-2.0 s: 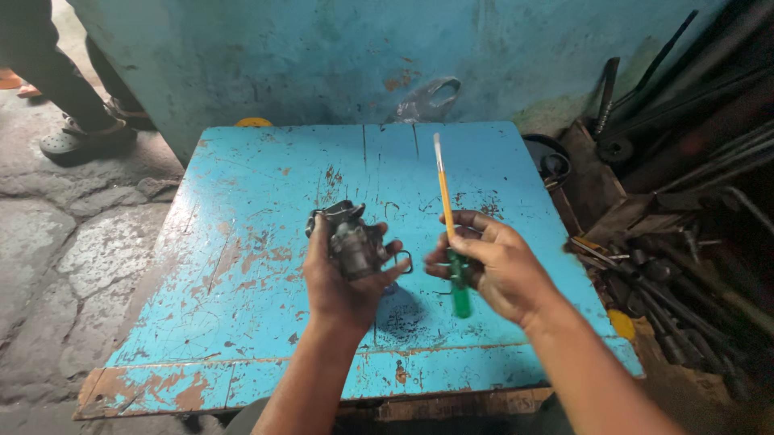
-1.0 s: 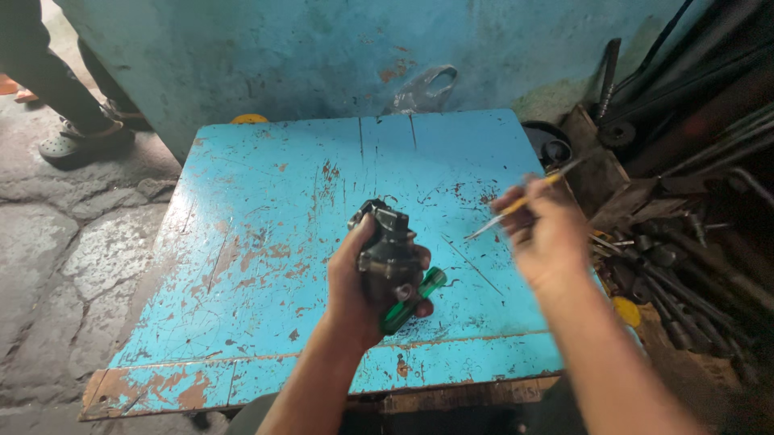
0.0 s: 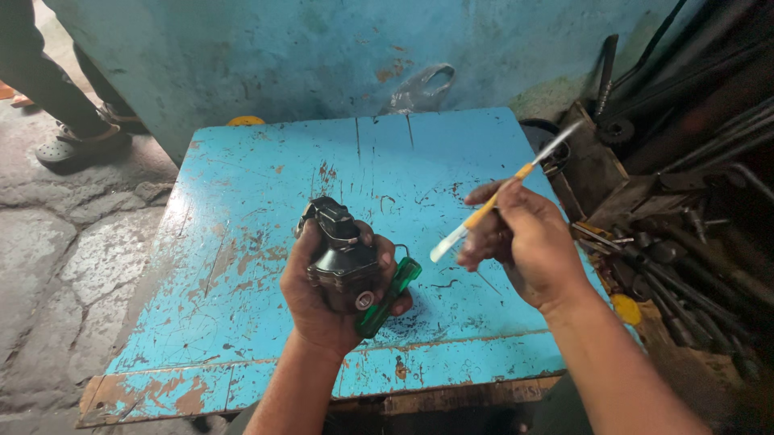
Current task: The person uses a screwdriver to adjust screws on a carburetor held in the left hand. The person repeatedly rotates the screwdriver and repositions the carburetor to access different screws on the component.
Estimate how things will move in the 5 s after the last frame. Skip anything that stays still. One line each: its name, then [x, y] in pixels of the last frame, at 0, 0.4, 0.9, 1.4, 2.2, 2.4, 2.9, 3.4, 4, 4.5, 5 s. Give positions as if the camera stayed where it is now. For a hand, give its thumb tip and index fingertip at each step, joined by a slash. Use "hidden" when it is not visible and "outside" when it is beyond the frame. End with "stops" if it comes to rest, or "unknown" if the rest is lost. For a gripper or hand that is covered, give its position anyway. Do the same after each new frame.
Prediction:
dark metal carburetor: [341, 256] [342, 257] [355, 260] [353, 254] [343, 235] [311, 214] [295, 217] [292, 221] [278, 226] stops
screwdriver with yellow shaft and green handle: [498, 197] [491, 204] [446, 245] [426, 234] [412, 239] [389, 252] [371, 266] [383, 268] [359, 279] stops
left hand: [304, 221]/[366, 239] [306, 221]/[368, 241] [318, 222]/[375, 240] [313, 221]/[368, 230] [343, 216]/[350, 216] [303, 206]/[308, 195] [286, 200]/[297, 192] [254, 201]/[285, 196] [252, 200]/[269, 203] stops
right hand: [511, 183]/[475, 205] [495, 191]/[471, 214] [457, 223]/[439, 248] [416, 251]/[397, 261] [407, 262]/[396, 246] [391, 288]/[377, 261] [382, 275]/[366, 281] [382, 284]/[367, 288] [371, 309]/[355, 262] stops

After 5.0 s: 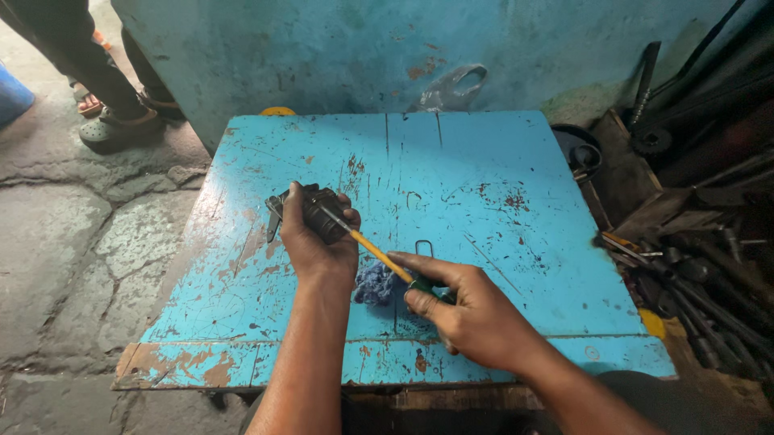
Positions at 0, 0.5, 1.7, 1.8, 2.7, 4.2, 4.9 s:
dark metal carburetor: [316, 214] [320, 211] [340, 213] [340, 213] [331, 216] stops
screwdriver with yellow shaft and green handle: [395, 268] [400, 267] [413, 283] [413, 289] [418, 272] [416, 288] [415, 277]
left hand: [289, 189]/[306, 193] [306, 187]/[313, 188] [344, 191]/[344, 193] [346, 191]/[346, 194] [324, 190]/[326, 196] [330, 191]/[338, 196] [322, 188]/[330, 192]
right hand: [406, 300]/[389, 256] [436, 275]/[410, 281] [434, 299]/[431, 333] [425, 311]/[423, 330] [464, 294]/[447, 303] [443, 295]/[433, 322] [447, 292]/[437, 318]

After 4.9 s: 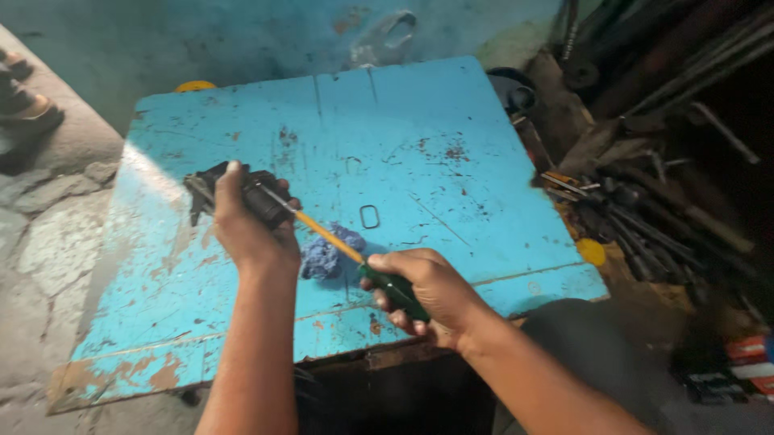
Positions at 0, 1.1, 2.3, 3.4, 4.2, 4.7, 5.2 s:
right hand: [377, 258]/[371, 285] [375, 261]/[374, 302] stops

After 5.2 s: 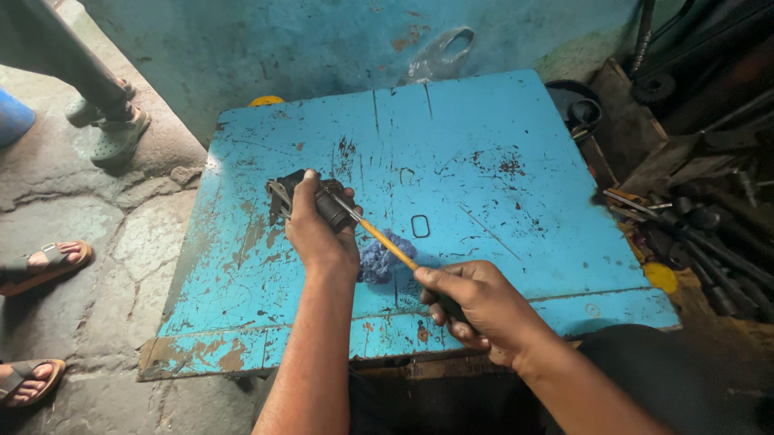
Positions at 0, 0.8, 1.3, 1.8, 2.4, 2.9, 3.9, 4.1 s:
right hand: [423, 272]/[431, 302] [433, 269]/[426, 312] [427, 270]/[429, 305] [434, 270]/[429, 301] [444, 271]/[431, 315] [434, 272]/[433, 305] [436, 268]/[429, 302] [430, 271]/[435, 298]

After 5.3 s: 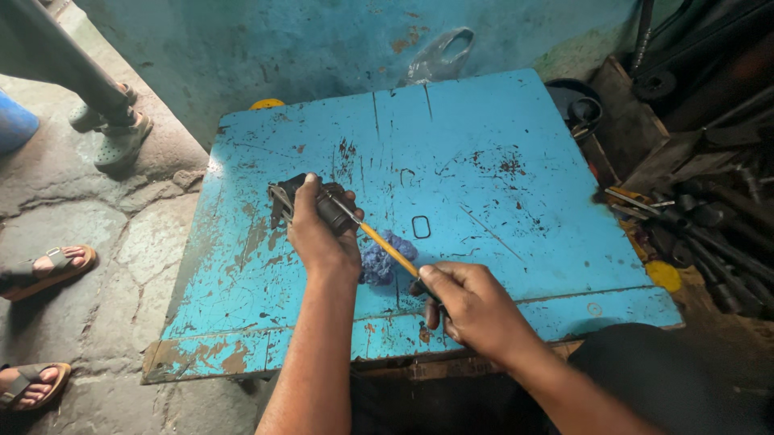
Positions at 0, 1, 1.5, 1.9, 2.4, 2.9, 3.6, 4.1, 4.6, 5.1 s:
dark metal carburetor: [318, 204] [323, 205] [323, 205] [323, 205] [307, 206] [309, 205] [312, 204] [315, 205] [337, 205] [347, 206]
screwdriver with yellow shaft and green handle: [405, 263] [411, 268] [411, 268] [413, 267] [405, 250] [404, 251] [404, 265] [408, 265] [421, 282] [421, 287]
left hand: [308, 179]/[316, 184] [314, 179]/[324, 184] [315, 179]/[325, 184] [314, 179]/[324, 185] [294, 181]/[303, 185] [296, 179]/[306, 185] [302, 179]/[311, 185] [308, 178]/[315, 185] [344, 181]/[343, 186] [361, 186]/[360, 189]
right hand: [426, 271]/[415, 295] [428, 274]/[433, 299] [418, 285]/[423, 272] [440, 277]/[428, 283] [451, 269]/[429, 258] [444, 277]/[432, 268] [433, 271]/[421, 307] [416, 285]/[420, 284] [425, 278]/[414, 295] [404, 301]/[428, 300]

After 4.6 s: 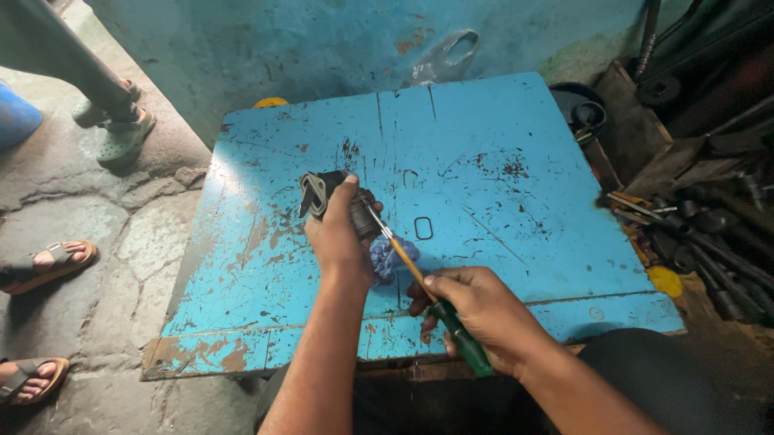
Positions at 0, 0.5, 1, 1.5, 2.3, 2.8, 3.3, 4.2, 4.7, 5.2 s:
dark metal carburetor: [341, 205] [352, 207] [355, 216] [428, 226] stops
screwdriver with yellow shaft and green handle: [424, 284] [424, 289] [454, 286] [509, 245] [509, 246] [508, 248] [512, 246] [502, 253] stops
left hand: [349, 181]/[348, 186] [366, 187]/[365, 189] [361, 191]/[361, 197] [426, 214]/[432, 210] [424, 217]/[435, 203] [429, 217]/[435, 205] [438, 220]/[439, 206] [433, 211]/[442, 211] [444, 212]/[445, 216] [438, 208]/[443, 212]
right hand: [428, 280]/[417, 297] [407, 303]/[431, 302] [426, 296]/[432, 289] [468, 239]/[465, 237] [471, 243]/[464, 242] [464, 247]/[464, 244] [471, 246]/[471, 251] [462, 247]/[465, 246] stops

